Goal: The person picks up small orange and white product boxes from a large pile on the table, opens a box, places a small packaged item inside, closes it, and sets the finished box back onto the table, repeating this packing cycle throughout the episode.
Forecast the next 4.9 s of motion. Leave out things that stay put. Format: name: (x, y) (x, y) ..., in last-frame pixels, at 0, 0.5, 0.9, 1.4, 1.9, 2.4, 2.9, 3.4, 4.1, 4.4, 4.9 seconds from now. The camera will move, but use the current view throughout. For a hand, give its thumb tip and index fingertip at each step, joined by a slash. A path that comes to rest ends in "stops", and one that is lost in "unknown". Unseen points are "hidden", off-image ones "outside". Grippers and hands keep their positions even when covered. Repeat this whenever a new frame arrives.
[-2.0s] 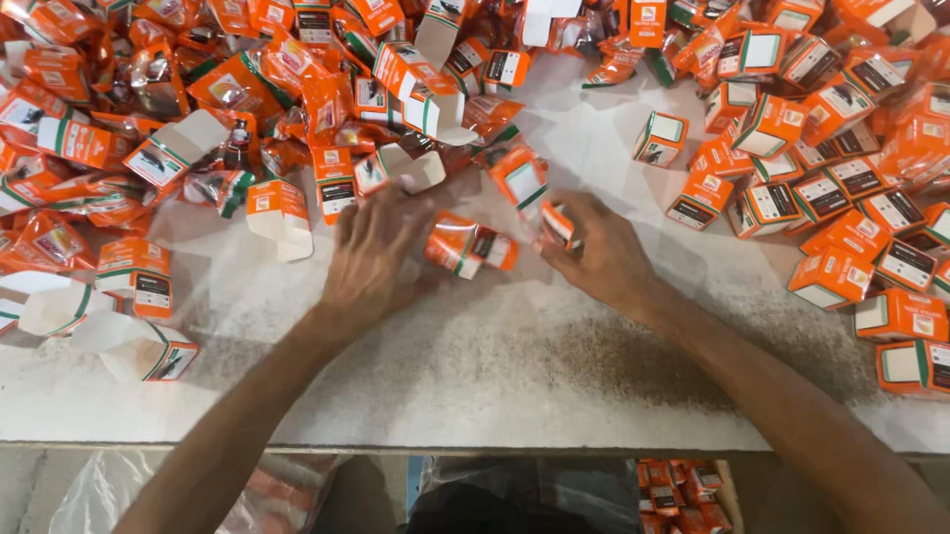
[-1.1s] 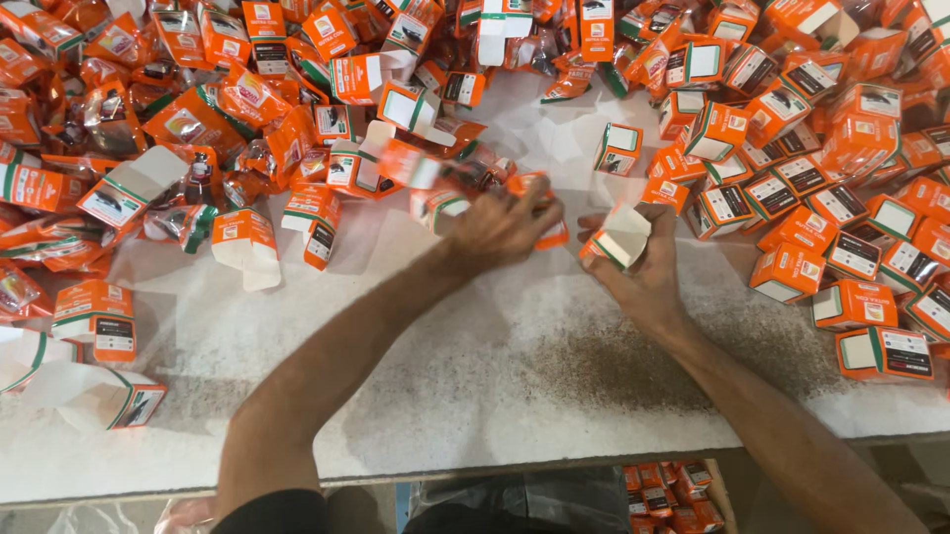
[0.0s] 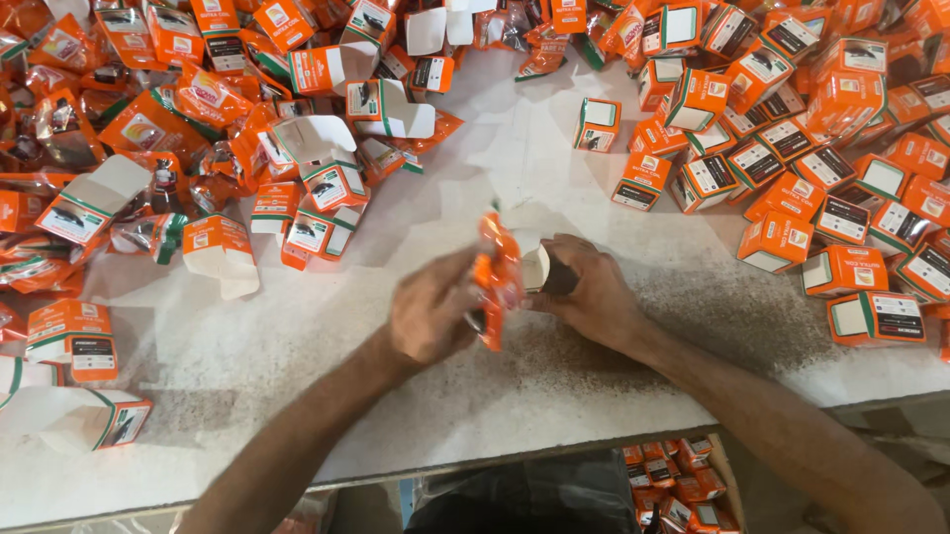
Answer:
orange and white product box: (546, 271) (526, 265) (512, 264) (515, 269) (528, 266) (537, 245) (616, 145) stops
orange and white product box: (334, 181) (334, 181) (334, 181) (334, 181) (334, 181) (334, 181) (517, 210) (495, 267) (507, 261) (502, 267) (500, 271)
orange and white product box: hidden hidden hidden hidden hidden hidden (444, 206) (494, 183) stops
orange plastic-wrapped item: (497, 279) (522, 264) (516, 259) hidden hidden hidden hidden hidden hidden hidden hidden
orange plastic-wrapped item: (382, 160) (382, 160) (382, 160) (382, 160) (382, 160) (382, 160) (382, 160) (384, 160) (507, 276) (499, 262) hidden
left hand: (485, 295)/(476, 270) (516, 271)/(517, 246) (512, 258)/(507, 248) (513, 256)/(505, 257) (514, 287)/(521, 262) (485, 275)/(490, 249) (506, 281)/(519, 243) (394, 172)/(386, 143) (513, 290)/(504, 256) (501, 255)/(469, 224) (484, 265)/(492, 253)
right hand: (525, 306)/(530, 257) (519, 304)/(519, 249) (520, 301)/(525, 249) (522, 300)/(528, 264) (528, 293)/(554, 250) (541, 272)/(532, 215) (523, 267)/(533, 199) (500, 305)/(500, 244) (518, 303)/(510, 256) (506, 301)/(521, 233) (516, 301)/(508, 259)

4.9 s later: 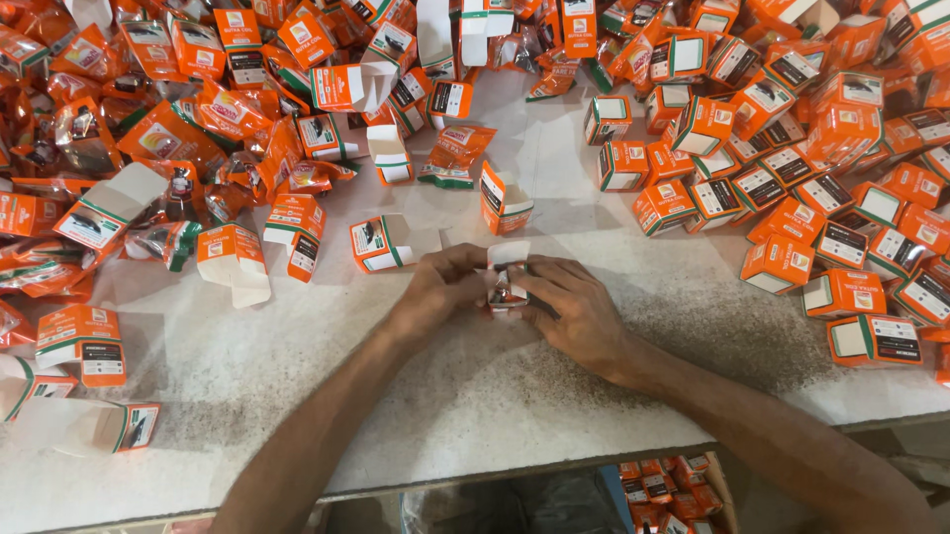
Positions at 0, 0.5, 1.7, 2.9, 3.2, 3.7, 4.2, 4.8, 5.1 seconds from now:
orange and white product box: (508, 285) (517, 289) (724, 156) stops
orange and white product box: (503, 200) (503, 200) (560, 241) (524, 277) (515, 279) (512, 281) (524, 289) (607, 196) (646, 145)
orange and white product box: (383, 243) (383, 243) (383, 243) (383, 243) (383, 243) (383, 243) (383, 243) (381, 240) (500, 266)
orange plastic-wrapped item: (456, 156) (456, 156) (456, 156) (521, 273) (515, 267) hidden hidden hidden hidden
left hand: (490, 277)/(498, 266) (513, 324)/(513, 291) (504, 223)/(523, 191) (512, 283)/(505, 280) (517, 270)/(505, 268) (499, 273)/(501, 268) (508, 306)/(517, 286) (415, 274)/(424, 212) (477, 284)/(482, 245)
right hand: (521, 314)/(514, 273) (527, 310)/(547, 272) (543, 282)/(551, 226) (520, 310)/(521, 261) (517, 314)/(533, 247) (519, 316)/(519, 277) (523, 310)/(545, 271) (581, 233)/(631, 187) (506, 323)/(517, 241)

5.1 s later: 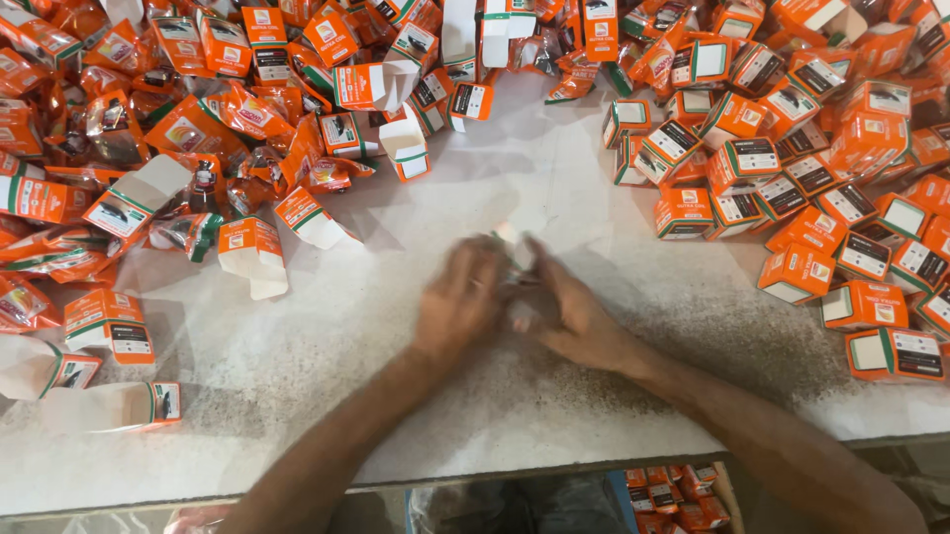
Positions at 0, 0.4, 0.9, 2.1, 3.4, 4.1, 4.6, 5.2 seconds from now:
orange and white product box: (515, 267) (459, 227) (456, 223) (521, 268) (528, 281) (535, 282) (570, 253) (627, 205)
orange and white product box: hidden hidden hidden hidden (583, 146) (583, 146) (584, 146) (522, 251)
orange plastic-wrapped item: (337, 174) (335, 170) (425, 216) (516, 269) hidden hidden hidden hidden
orange plastic-wrapped item: hidden hidden (321, 168) (321, 168) (321, 168) (321, 168) (321, 168) (329, 185)
left hand: (490, 284)/(497, 246) (353, 198)/(338, 156) (432, 240)/(425, 207) (513, 301)/(530, 270) (513, 288)/(523, 256) (514, 312)/(528, 285) (578, 178)/(565, 137) (380, 207)/(371, 189)
right hand: (518, 324)/(531, 242) (514, 317)/(547, 225) (448, 254)/(464, 186) (525, 309)/(539, 244) (530, 309)/(540, 278) (535, 309)/(534, 293) (571, 240)/(601, 193) (523, 284)/(534, 231)

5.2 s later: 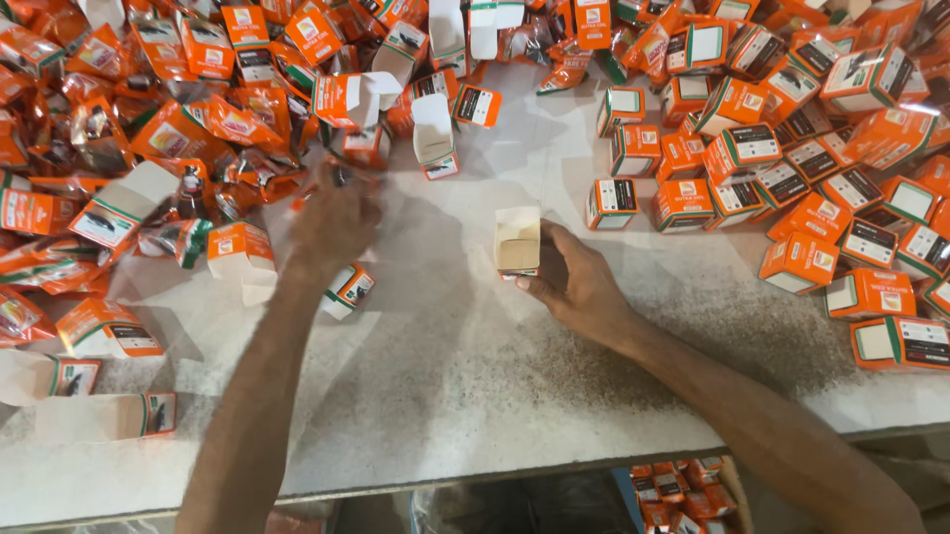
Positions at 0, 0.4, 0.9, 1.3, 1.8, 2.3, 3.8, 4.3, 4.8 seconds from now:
orange and white product box: (517, 246) (523, 277) (521, 270) (511, 259) (514, 267) (517, 273) (596, 153) stops
orange and white product box: (346, 291) (346, 291) (346, 291) (346, 291) (346, 291) (346, 291) (496, 280) (508, 269) (530, 274)
orange plastic-wrapped item: (319, 185) (463, 223) (519, 264) (513, 257) hidden hidden hidden hidden hidden
orange plastic-wrapped item: hidden hidden hidden hidden hidden hidden hidden (346, 211) (503, 285)
left hand: (374, 205)/(364, 186) (453, 263)/(445, 227) (514, 272)/(514, 247) (518, 257)/(513, 240) (498, 250)/(494, 259) (501, 260)/(519, 233) (389, 218)/(362, 178) (388, 237)/(368, 200) (490, 294)/(485, 283)
right hand: (519, 279)/(529, 225) (523, 306)/(527, 252) (522, 308)/(522, 252) (520, 294)/(541, 242) (522, 298)/(524, 262) (521, 301)/(518, 250) (497, 312)/(502, 235) (508, 299)/(513, 241) (518, 302)/(524, 255)

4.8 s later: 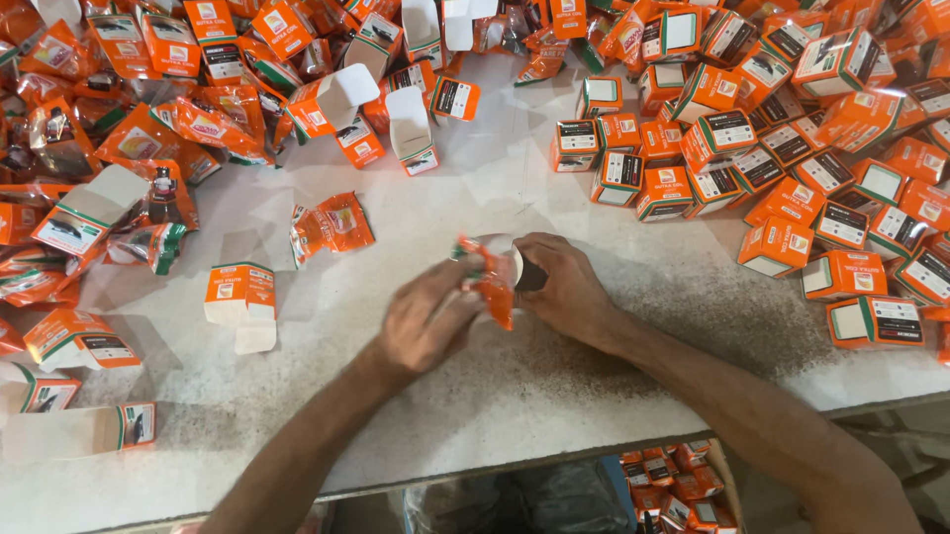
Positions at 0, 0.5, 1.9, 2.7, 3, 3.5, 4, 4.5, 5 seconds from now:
orange and white product box: (512, 267) (494, 258) (494, 262) (494, 237) (624, 84) (631, 81) stops
orange and white product box: (411, 132) (411, 132) (411, 132) (411, 132) (444, 146) (486, 252) (504, 267) (487, 256) (482, 257)
orange plastic-wrapped item: (487, 279) (489, 255) hidden hidden hidden hidden hidden hidden hidden
orange plastic-wrapped item: (332, 228) (332, 228) (332, 228) (332, 228) (332, 228) (331, 212) (491, 273) (487, 258) hidden
left hand: (473, 289)/(468, 278) (492, 267)/(494, 252) (479, 257)/(490, 232) (473, 269)/(471, 244) (439, 197)/(456, 164) (332, 224)/(333, 198) (473, 285)/(481, 252) (483, 252)/(462, 218) (471, 251)/(475, 246)
right hand: (503, 296)/(507, 248) (496, 298)/(498, 241) (500, 287)/(520, 254) (514, 273)/(506, 254) (516, 244)/(554, 168) (492, 280)/(495, 225) (501, 295)/(496, 248) (493, 296)/(493, 240) (508, 288)/(487, 243)

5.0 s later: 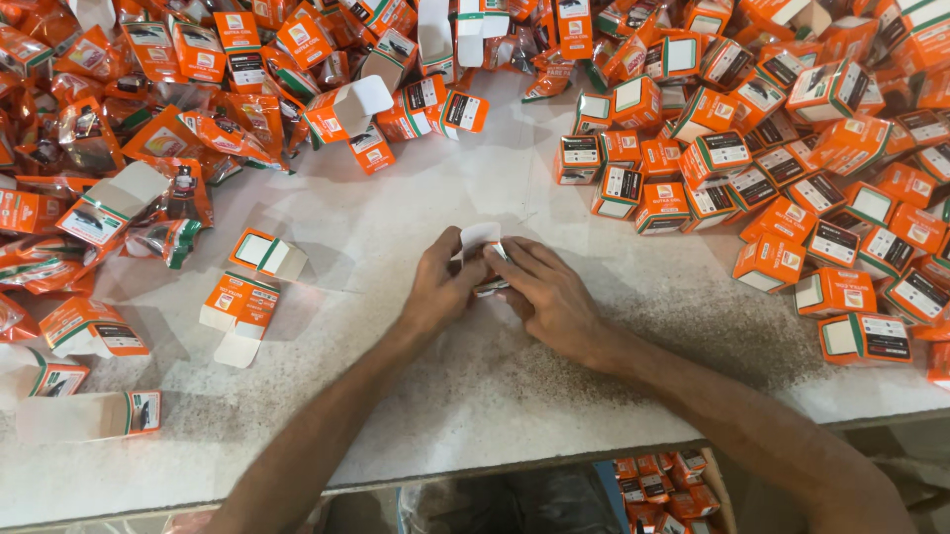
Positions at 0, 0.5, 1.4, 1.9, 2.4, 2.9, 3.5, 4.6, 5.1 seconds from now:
orange and white product box: (487, 264) (495, 268) (491, 272) (628, 113) stops
orange and white product box: (240, 309) (240, 309) (240, 309) (459, 288) (477, 283) (477, 289) (474, 284) (474, 281) (496, 287)
orange and white product box: (267, 255) (267, 255) (267, 255) (309, 274) (324, 269) stops
orange plastic-wrapped item: (235, 139) (235, 139) (235, 139) (235, 139) (258, 140) (398, 285) (480, 286) (485, 272) hidden
left hand: (475, 259)/(480, 255) (481, 267)/(481, 236) (473, 302)/(482, 281) (433, 292)/(458, 268) (263, 162)/(229, 98) (416, 285)/(388, 253) (480, 310)/(489, 283) (487, 270)/(485, 266) (488, 302)/(495, 276)
right hand: (510, 297)/(491, 252) (505, 296)/(500, 263) (513, 291)/(497, 240) (477, 312)/(483, 227) (478, 317)/(493, 249) (493, 310)/(481, 264) (502, 318)/(486, 264) (496, 306)/(502, 269) (510, 303)/(518, 267)

